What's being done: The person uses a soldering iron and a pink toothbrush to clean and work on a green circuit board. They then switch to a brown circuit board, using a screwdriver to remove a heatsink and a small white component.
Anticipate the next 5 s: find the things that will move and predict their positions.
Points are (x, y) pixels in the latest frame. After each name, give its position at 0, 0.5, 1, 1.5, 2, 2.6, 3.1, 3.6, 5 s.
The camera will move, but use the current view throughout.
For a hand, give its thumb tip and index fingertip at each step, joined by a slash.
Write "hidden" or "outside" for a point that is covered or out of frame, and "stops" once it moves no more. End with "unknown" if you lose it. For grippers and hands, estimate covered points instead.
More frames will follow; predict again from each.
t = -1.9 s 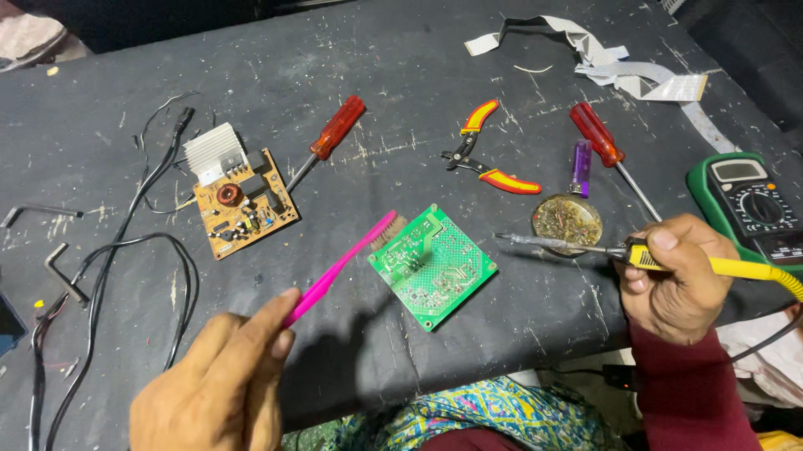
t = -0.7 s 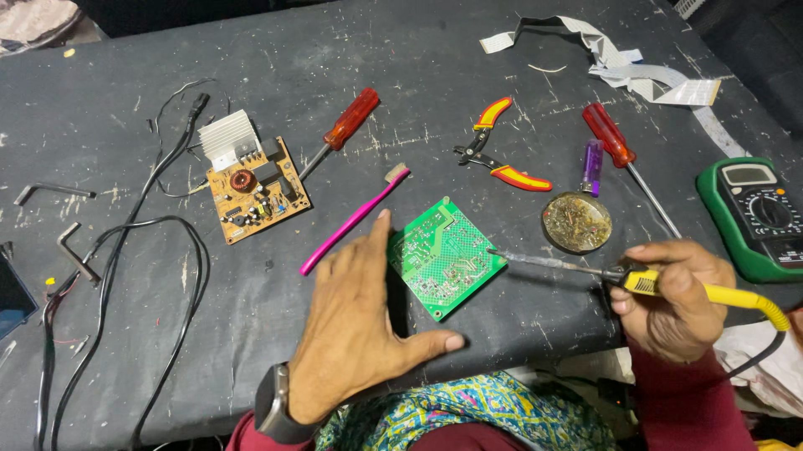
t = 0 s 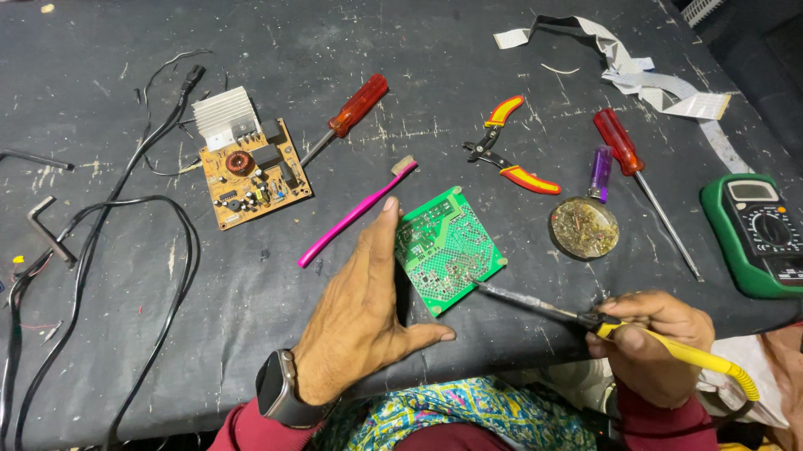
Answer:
yellow soldering iron: (610, 328) (602, 275) (534, 269) (535, 257) (536, 254) (552, 254) (551, 251) (550, 249) (677, 329)
small silver heatsink: hidden hidden hidden hidden hidden (454, 286) (452, 286) (456, 283) (437, 274)
left hand: (450, 337)/(381, 200) (436, 316)/(366, 177) (437, 310)/(394, 169) (436, 294)/(377, 164) (436, 296)/(379, 168) (459, 301)/(392, 167) (463, 298)/(392, 162) (466, 296)/(382, 159) (449, 277)/(410, 156)
right hand: (632, 333)/(613, 317) (626, 313)/(609, 253) (489, 311)/(523, 236) (488, 293)/(527, 221) (491, 293)/(528, 220) (501, 283)/(552, 218) (500, 280)/(548, 215) (505, 276)/(549, 214) (632, 353)/(698, 315)

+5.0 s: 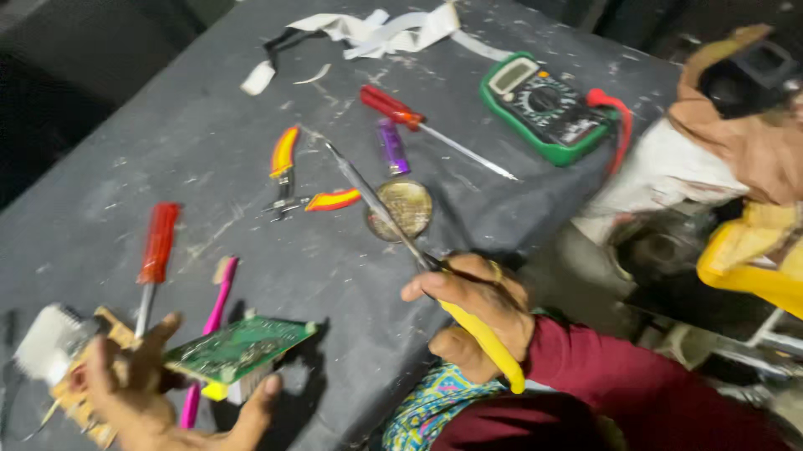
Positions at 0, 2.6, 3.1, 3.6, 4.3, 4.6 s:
small circuit board with green underside and yellow transformer: (238, 351) (276, 360) (290, 355) stops
long red-handled screwdriver: (423, 127) hidden (614, 242) (521, 310) (525, 324) (515, 323)
small silver heatsink: (252, 382) (296, 338) (307, 333) stops
left hand: (274, 368)/(124, 323) (277, 360)/(272, 306) (291, 338)/(312, 310) (289, 335)/(310, 310) (314, 353)/(309, 312) (297, 340)/(309, 310)

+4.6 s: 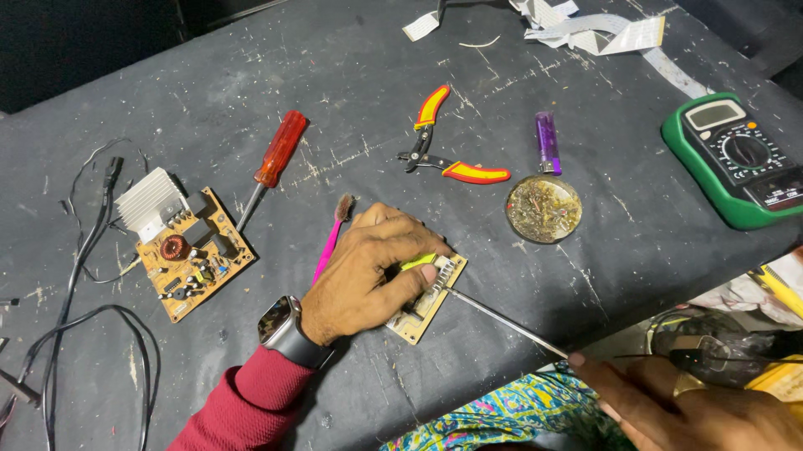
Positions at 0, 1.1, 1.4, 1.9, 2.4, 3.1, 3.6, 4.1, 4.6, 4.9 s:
long red-handled screwdriver: (577, 361) (602, 370) (594, 347) (594, 338) (583, 333) (569, 359) (552, 340) stops
left hand: (430, 276)/(447, 255) (446, 294)/(444, 248) (451, 275)/(440, 250) (447, 268)/(437, 246) (444, 265)/(433, 246) (442, 263)/(434, 246) (426, 255)/(436, 241) (430, 249)/(435, 242) (426, 254)/(443, 247) (426, 257)/(443, 251)
right hand: (626, 399)/(589, 368) (626, 395)/(615, 347) (619, 390)/(602, 334) (647, 381)/(606, 328) (619, 383)/(587, 326) (584, 393)/(560, 341) (587, 397)/(557, 340) (599, 401)/(556, 334) (598, 387)/(560, 333) (599, 373)/(554, 331)

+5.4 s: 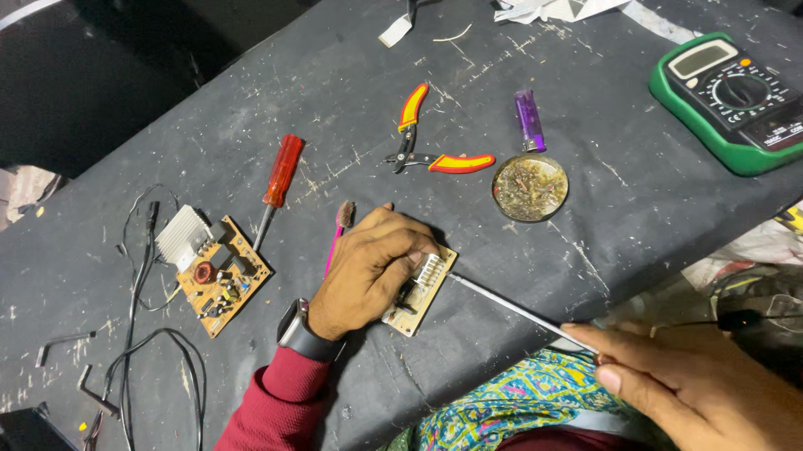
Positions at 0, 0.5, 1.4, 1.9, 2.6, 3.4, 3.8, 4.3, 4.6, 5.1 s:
long red-handled screwdriver: (587, 347) (569, 327) (560, 313) (563, 323) (566, 344) (565, 346) (568, 355) (564, 352) (578, 333) (567, 332)
left hand: (412, 259)/(430, 252) (415, 256)/(431, 251) (411, 259)/(425, 256) (412, 263)/(426, 259) (411, 260)/(424, 255) (405, 262)/(424, 256) (408, 262)/(433, 256) (409, 280)/(435, 250) (414, 299)/(438, 246) (411, 297)/(441, 256)
right hand: (604, 373)/(572, 325) (601, 371)/(563, 314) (630, 369)/(554, 305) (599, 366)/(552, 315) (593, 389)/(556, 323) (576, 366)/(544, 330) (578, 356)/(546, 348) (583, 381)/(563, 338) (599, 371)/(572, 315) (603, 377)/(569, 316)

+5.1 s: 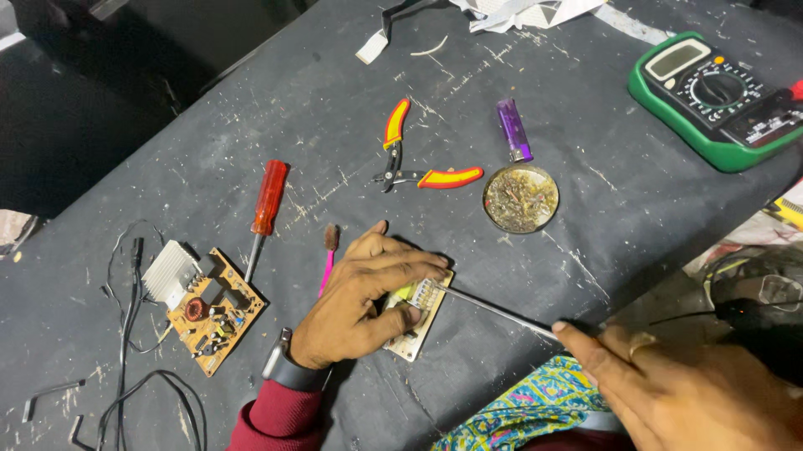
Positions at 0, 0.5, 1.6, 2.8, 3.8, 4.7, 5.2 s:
long red-handled screwdriver: (572, 343) (561, 339) (564, 349) (661, 129) (571, 144) stops
small silver heatsink: (424, 294) (423, 295) (424, 292) (387, 234) (383, 257) hidden hidden
left hand: (412, 319)/(441, 275) (412, 321)/(443, 278) (422, 324)/(440, 276) (373, 247)/(387, 209) (364, 265)/(349, 200) unknown
right hand: (611, 387)/(573, 327) (611, 377)/(558, 335) (606, 400)/(551, 331) (664, 165)/(656, 117) (391, 282)/(353, 243) (353, 295)/(331, 286) (361, 249)/(342, 233)

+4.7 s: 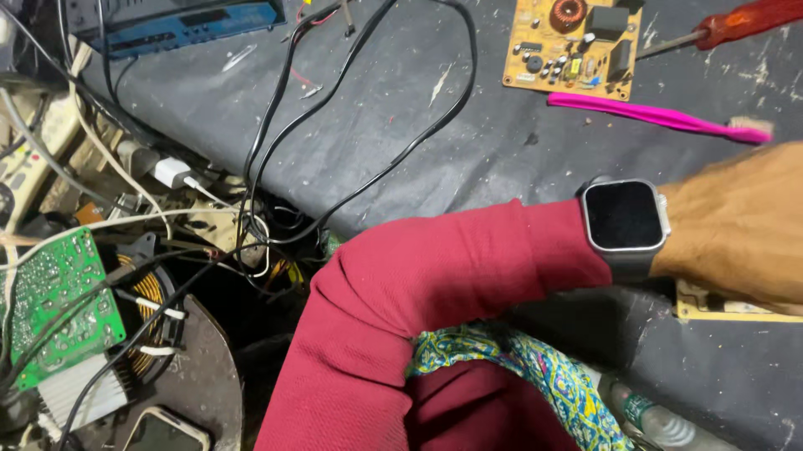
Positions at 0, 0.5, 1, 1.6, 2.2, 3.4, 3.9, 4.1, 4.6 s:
small circuit board with green underside and yellow transformer: (740, 294) (740, 294) (740, 294) (740, 294) (714, 289) (723, 276) (724, 276) (725, 274) (733, 278)
small thin metal tool: hidden hidden hidden outside outside (758, 318) (797, 332) hidden hidden
right hand: (658, 188)/(655, 156) (751, 171)/(774, 137) outside outside outside (787, 339)/(777, 323) outside outside (779, 392)/(792, 358)

